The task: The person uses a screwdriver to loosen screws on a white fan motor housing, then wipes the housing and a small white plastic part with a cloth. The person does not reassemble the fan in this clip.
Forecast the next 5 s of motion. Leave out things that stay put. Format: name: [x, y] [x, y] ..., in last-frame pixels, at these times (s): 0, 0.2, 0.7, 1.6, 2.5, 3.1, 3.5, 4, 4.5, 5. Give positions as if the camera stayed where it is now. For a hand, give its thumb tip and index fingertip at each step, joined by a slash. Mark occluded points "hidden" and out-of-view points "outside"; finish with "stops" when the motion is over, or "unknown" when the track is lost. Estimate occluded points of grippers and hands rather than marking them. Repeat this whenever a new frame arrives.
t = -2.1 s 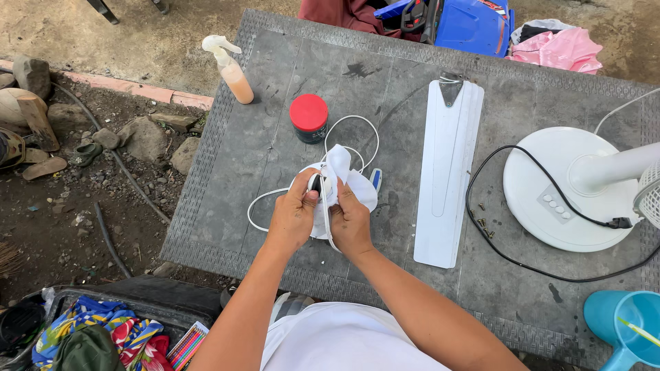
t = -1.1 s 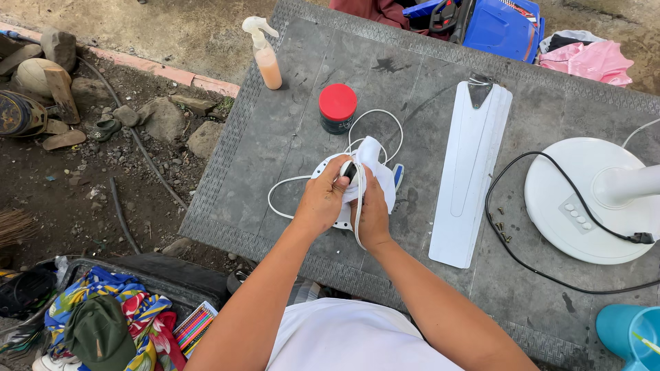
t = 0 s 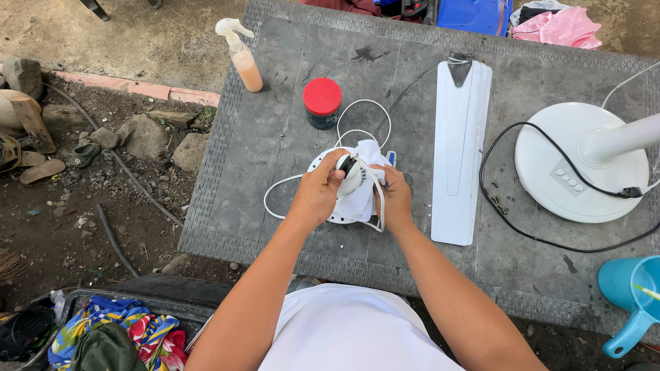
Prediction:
white cloth: [364, 185] [367, 175] [363, 183] [363, 164] [349, 166] [358, 169] [419, 152] [369, 154] [370, 160] [364, 163]
white fan motor housing: [343, 181] [344, 180] [342, 178] [340, 182] [338, 183] [335, 183] [344, 182] [333, 192] [338, 188] [333, 185]
left hand: [347, 169]/[349, 155] [346, 169]/[349, 153] [346, 175]/[345, 157] [345, 178]/[348, 149] [340, 182]/[340, 156] [327, 177]/[323, 157] [354, 181]/[338, 161] [345, 166]/[345, 144] stops
right hand: [373, 182]/[371, 166] [364, 192]/[369, 162] [367, 196]/[360, 169] [353, 184]/[363, 152] [351, 172]/[350, 150] [371, 175]/[368, 156] [437, 159]/[415, 147] [347, 177]/[344, 170] [362, 174]/[358, 169] [356, 167]/[351, 162]

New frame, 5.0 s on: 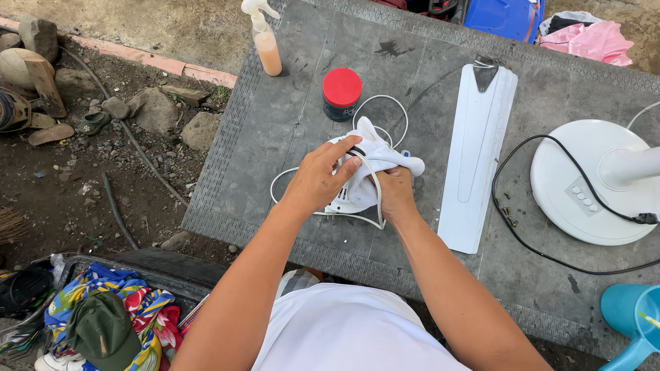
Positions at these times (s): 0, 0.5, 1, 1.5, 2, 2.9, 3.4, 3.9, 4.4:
white cloth: [378, 160] [401, 158] [375, 158] [373, 163] [380, 160] [394, 166] [371, 167] [394, 170] [387, 165]
white fan motor housing: [346, 180] [355, 182] [354, 185] [350, 178] [355, 183] [357, 171] [354, 171] [364, 168] [356, 170]
right hand: [370, 163]/[365, 158] [386, 178]/[381, 167] [365, 171]/[360, 163] [358, 185]/[355, 174] [363, 179]/[360, 161] [401, 162]/[404, 155] [362, 177]/[368, 158] [389, 166]/[382, 153] [377, 182]/[371, 169]

